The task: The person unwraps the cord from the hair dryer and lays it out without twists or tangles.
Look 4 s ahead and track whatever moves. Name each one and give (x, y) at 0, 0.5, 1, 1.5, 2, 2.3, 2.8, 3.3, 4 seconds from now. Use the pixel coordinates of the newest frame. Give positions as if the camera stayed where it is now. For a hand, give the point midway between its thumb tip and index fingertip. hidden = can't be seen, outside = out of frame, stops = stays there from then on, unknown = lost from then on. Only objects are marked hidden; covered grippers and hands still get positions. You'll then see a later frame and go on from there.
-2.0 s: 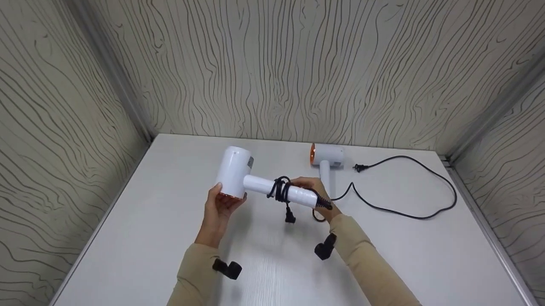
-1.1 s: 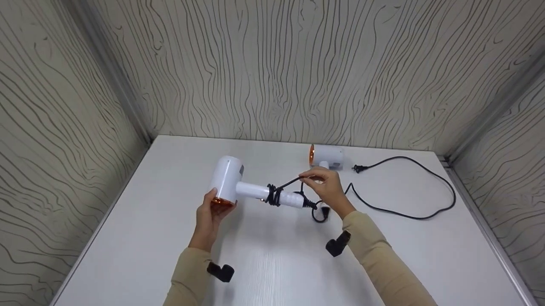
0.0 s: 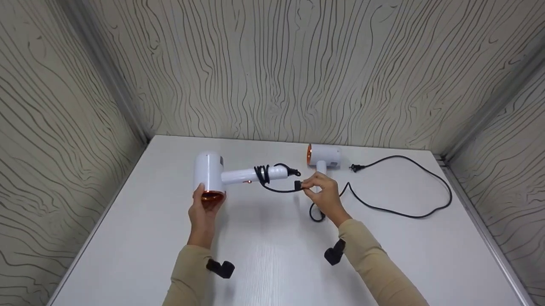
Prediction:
white hair dryer: (227, 178) (226, 176) (230, 176) (232, 177) (238, 178) (239, 179) (238, 181) (236, 186) (232, 190)
black hair dryer power cord: (267, 181) (268, 179) (272, 181) (275, 182) (279, 183) (279, 185) (278, 186) (277, 190) (275, 196)
left hand: (210, 191) (209, 189) (212, 188) (215, 188) (221, 188) (222, 189) (221, 190) (219, 193) (215, 196)
right hand: (308, 195) (306, 207) (297, 215) (297, 217) (290, 214) (285, 212) (280, 205) unknown

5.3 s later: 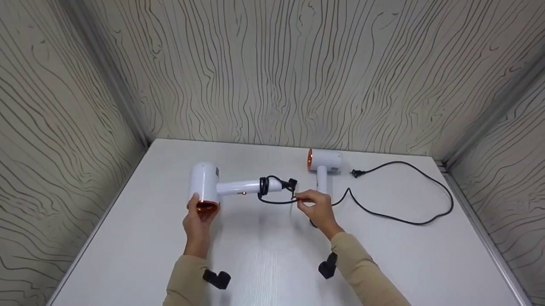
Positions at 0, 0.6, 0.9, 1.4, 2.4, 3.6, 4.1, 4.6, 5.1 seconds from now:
white hair dryer: (221, 189) (218, 182) (218, 181) (221, 182) (222, 183) (224, 186) (226, 189) (233, 196) (236, 199)
black hair dryer power cord: (267, 192) (265, 186) (267, 186) (271, 188) (270, 189) (271, 190) (273, 195) (280, 203) (282, 209)
left hand: (203, 202) (200, 196) (200, 194) (203, 194) (205, 196) (205, 197) (207, 197) (215, 200) (219, 201)
right hand: (303, 206) (299, 219) (295, 224) (297, 224) (289, 217) (287, 214) (294, 207) (298, 194) (302, 188)

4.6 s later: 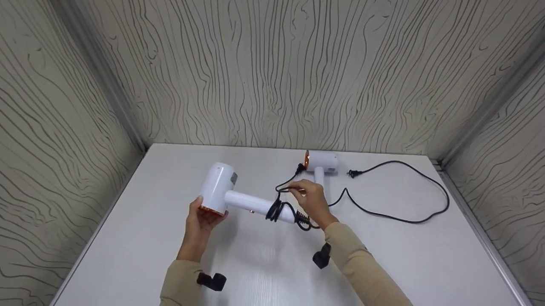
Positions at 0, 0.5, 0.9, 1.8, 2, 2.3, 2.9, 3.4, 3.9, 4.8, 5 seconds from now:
white hair dryer: (231, 198) (234, 201) (233, 201) (221, 196) (219, 194) (215, 193) (203, 189) (198, 184) (195, 182) (198, 181) (200, 181)
black hair dryer power cord: (278, 205) (280, 210) (279, 210) (276, 205) (276, 202) (274, 200) (267, 205) (267, 199) (272, 189) (274, 193) (275, 195)
left hand: (213, 202) (217, 204) (217, 206) (205, 205) (202, 204) (198, 204) (185, 202) (180, 200) stops
right hand: (295, 195) (299, 189) (301, 188) (304, 194) (306, 195) (306, 198) (302, 212) (304, 216) (305, 212) (300, 222) (299, 226)

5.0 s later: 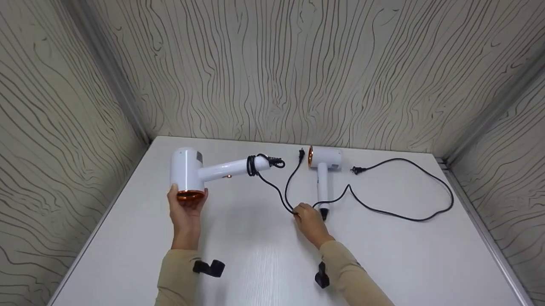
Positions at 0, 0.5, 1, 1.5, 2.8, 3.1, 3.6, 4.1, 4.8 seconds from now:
white hair dryer: (204, 174) (202, 174) (205, 174) (209, 174) (216, 176) (219, 178) (220, 181) (217, 184) (209, 181)
left hand: (184, 189) (182, 189) (187, 188) (190, 187) (198, 188) (199, 188) (201, 189) (198, 193) (190, 192)
right hand: (301, 221) (304, 216) (301, 220) (296, 219) (282, 197) (285, 197) (292, 189) (298, 186) (302, 189)

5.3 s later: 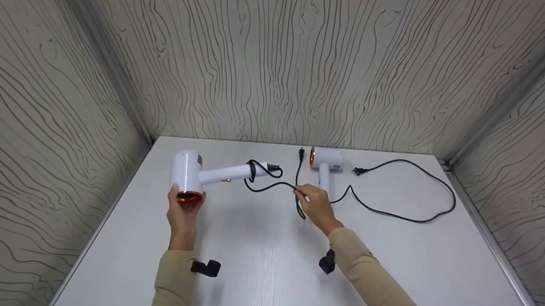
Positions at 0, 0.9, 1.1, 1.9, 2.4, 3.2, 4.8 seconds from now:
white hair dryer: (204, 177) (204, 172) (205, 171) (212, 171) (215, 172) (225, 173) (228, 181)
black hair dryer power cord: (281, 184) (272, 207) (269, 214) (271, 217) (272, 214) (272, 213) (282, 203)
left hand: (185, 190) (185, 185) (186, 186) (193, 184) (197, 185) (206, 184) (209, 187)
right hand: (300, 198) (281, 217) (279, 222) (277, 226) (281, 224) (278, 203) (282, 196)

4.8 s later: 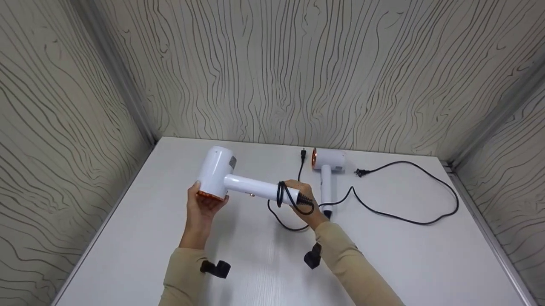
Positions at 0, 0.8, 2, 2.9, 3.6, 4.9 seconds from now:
white hair dryer: (230, 181) (230, 185) (217, 181) (219, 177) (217, 175) (225, 177)
black hair dryer power cord: (284, 204) (288, 205) (285, 195) (283, 197) (285, 195) (285, 190)
left hand: (211, 187) (212, 191) (199, 192) (200, 188) (197, 187) (206, 188)
right hand: (284, 196) (296, 189) (302, 191) (299, 204) (299, 209) (301, 196)

